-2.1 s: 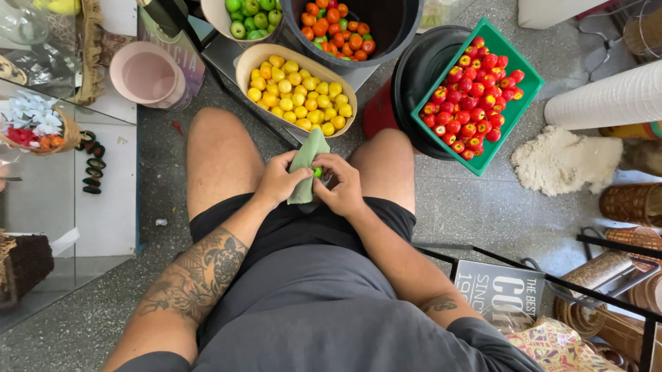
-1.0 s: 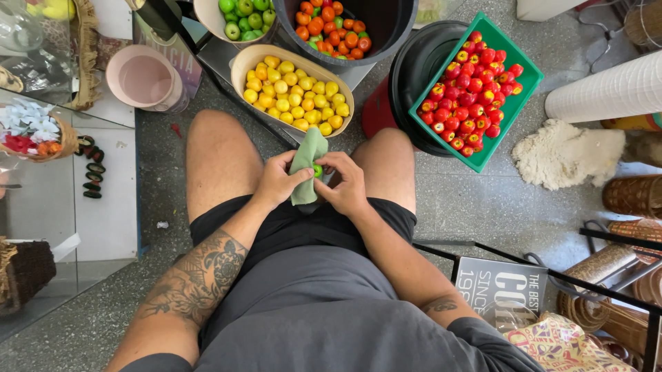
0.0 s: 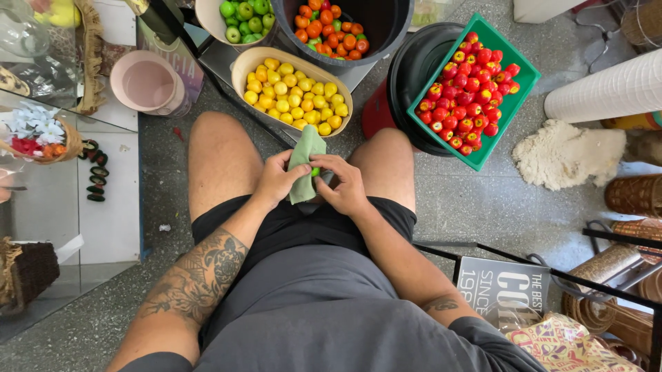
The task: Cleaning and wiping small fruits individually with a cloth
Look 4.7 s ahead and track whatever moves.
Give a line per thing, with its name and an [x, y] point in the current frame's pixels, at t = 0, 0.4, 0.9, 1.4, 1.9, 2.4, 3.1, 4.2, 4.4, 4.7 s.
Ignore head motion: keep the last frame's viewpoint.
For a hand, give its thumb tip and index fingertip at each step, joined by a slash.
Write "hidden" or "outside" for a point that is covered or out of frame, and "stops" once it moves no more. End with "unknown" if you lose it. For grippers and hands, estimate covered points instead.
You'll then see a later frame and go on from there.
light green cloth: [304, 161] [306, 164] [305, 162] [305, 162] [315, 174] [307, 181] [298, 178] [290, 167] [299, 164] [320, 157]
left hand: [312, 168]/[309, 160] [315, 168]/[310, 160] [314, 170]/[310, 158] [312, 168]/[308, 161] [327, 191]/[314, 167] [315, 195]/[306, 175] [303, 181]/[296, 179] [260, 147]/[288, 152] [259, 144]/[308, 150] [295, 164]/[307, 154]
right hand: [314, 177]/[312, 163] [313, 176]/[312, 165] [310, 175]/[311, 162] [312, 176]/[314, 161] [326, 176]/[322, 172] [326, 186]/[320, 184] [240, 30]/[249, 15] [312, 145]/[303, 138] [322, 153]/[314, 137] [334, 153]/[345, 136]

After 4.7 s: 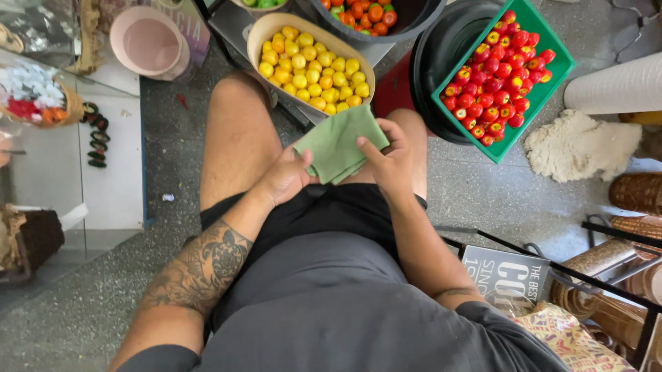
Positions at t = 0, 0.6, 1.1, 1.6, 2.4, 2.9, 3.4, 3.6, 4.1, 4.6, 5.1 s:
light green cloth: [340, 144] [351, 132] [345, 192] [346, 161] [339, 157] [343, 132] [352, 145] [362, 135] [351, 153] [332, 141] [321, 126]
left hand: [314, 149]/[326, 138] [349, 184]/[328, 131] [340, 209]/[330, 186] [318, 140]/[325, 134] [319, 147]/[296, 102] [324, 156]/[312, 118] [328, 146]/[312, 142] [316, 130]/[303, 115] [301, 130]/[356, 128] [294, 109]/[346, 111] [274, 101]/[331, 103]
right hand: [357, 140]/[369, 123] [359, 149]/[368, 142] [372, 178]/[375, 166] [389, 148]/[389, 135] [375, 151]/[380, 136] [368, 157]/[381, 130] [393, 146]/[392, 142] [395, 145]/[394, 137] [309, 194]/[322, 172] [336, 146]/[347, 133] outside

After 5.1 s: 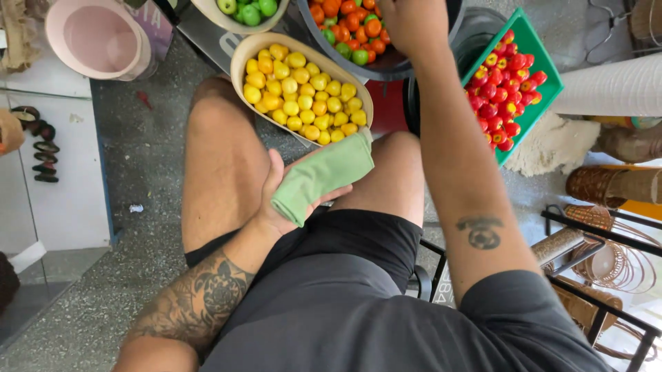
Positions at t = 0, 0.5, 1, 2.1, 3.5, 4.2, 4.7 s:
light green cloth: [323, 175] [310, 173] [306, 171] [297, 175] [296, 179] [285, 187] [283, 188]
small green fruit: hidden hidden [362, 1] [298, 190] [299, 168] [299, 174] [300, 182]
left hand: [272, 149]/[333, 147] [255, 149]/[321, 142] [244, 151]/[314, 142] [284, 174]/[294, 150] [286, 159]/[298, 140] [282, 158]/[297, 158] [284, 157]/[299, 158]
right hand: [388, 5]/[402, 13] [378, 31]/[378, 26] [365, 20]/outside [297, 200]/[305, 183] [301, 177]/[297, 156] [304, 182]/[298, 162] [297, 191]/[302, 171]

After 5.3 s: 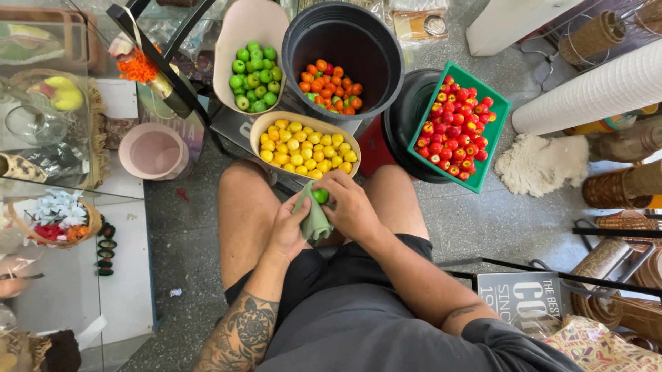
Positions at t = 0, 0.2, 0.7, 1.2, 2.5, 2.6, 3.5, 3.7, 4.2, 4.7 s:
light green cloth: [312, 216] [303, 209] [304, 211] [303, 208] [303, 207] [303, 208] [303, 206] [311, 211] [309, 210] [306, 207]
left hand: [308, 194]/[315, 188] [297, 188]/[309, 186] [298, 186]/[311, 190] [306, 185]/[308, 188] [303, 186]/[306, 195] [302, 187]/[305, 194] [303, 186]/[307, 189] [314, 192]/[317, 187] [309, 189]/[315, 191] [303, 182]/[312, 188]

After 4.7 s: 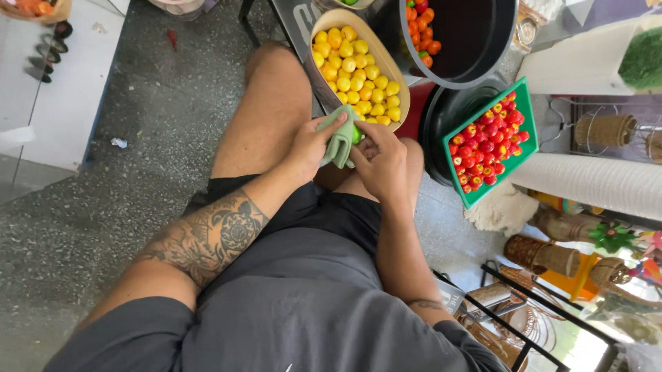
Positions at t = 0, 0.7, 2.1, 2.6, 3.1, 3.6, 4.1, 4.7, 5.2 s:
light green cloth: [337, 137] [350, 143] [338, 136] [327, 130] [324, 139] [348, 239] [363, 301] [355, 312] [364, 325]
small green fruit: [356, 134] [373, 12] hidden hidden hidden hidden hidden hidden hidden
small green fruit: hidden hidden hidden hidden [399, 148] [383, 276] [392, 325] [393, 346] [392, 349]
left hand: [353, 111]/[352, 121] [346, 118]/[351, 126] [330, 110]/[337, 113] [314, 104]/[327, 106] [316, 120]/[341, 125] [362, 242]/[361, 213] [384, 309]/[383, 273] [363, 323]/[353, 297] [376, 341]/[377, 299]
right hand: [352, 146]/[358, 121] [365, 37]/[384, 13] [421, 46]/[415, 43] [426, 31]/[433, 25] [388, 162]/[408, 135] [375, 275]/[385, 273] [389, 326]/[406, 321] [384, 350]/[407, 343] [388, 348]/[392, 358]

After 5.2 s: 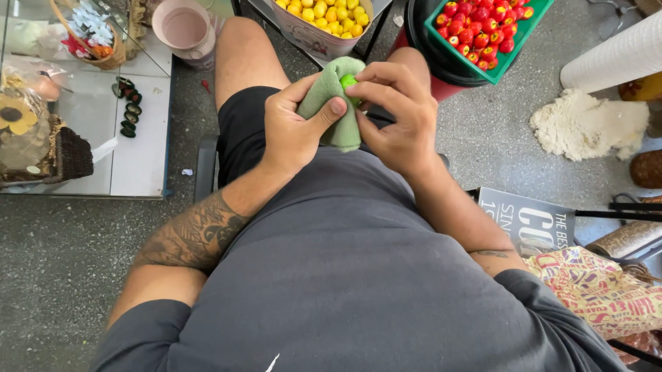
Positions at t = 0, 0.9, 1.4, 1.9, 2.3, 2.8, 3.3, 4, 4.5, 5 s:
light green cloth: [333, 101] [334, 111] [333, 115] [330, 106] [333, 107] [315, 74] [297, 56] [297, 57] [319, 83] [320, 87]
small green fruit: [350, 85] [350, 93] [355, 101] [353, 100] [352, 102] [331, 66] [311, 38] hidden hidden hidden
left hand: [343, 101]/[340, 78] [342, 100]/[337, 71] [347, 106]/[339, 101] [339, 98]/[339, 87] [340, 93]/[341, 86] [330, 62]/[323, 53] [306, 43]/[300, 44] [304, 40]/[294, 44] outside unknown
right hand: [352, 94]/[350, 90] [353, 103]/[351, 90] [350, 113]/[357, 87] [352, 108]/[355, 86] [350, 106]/[342, 88] [328, 71]/[331, 61] [307, 42]/[309, 20] [308, 40]/[293, 44] [327, 73]/[323, 65] [323, 82]/[321, 72]

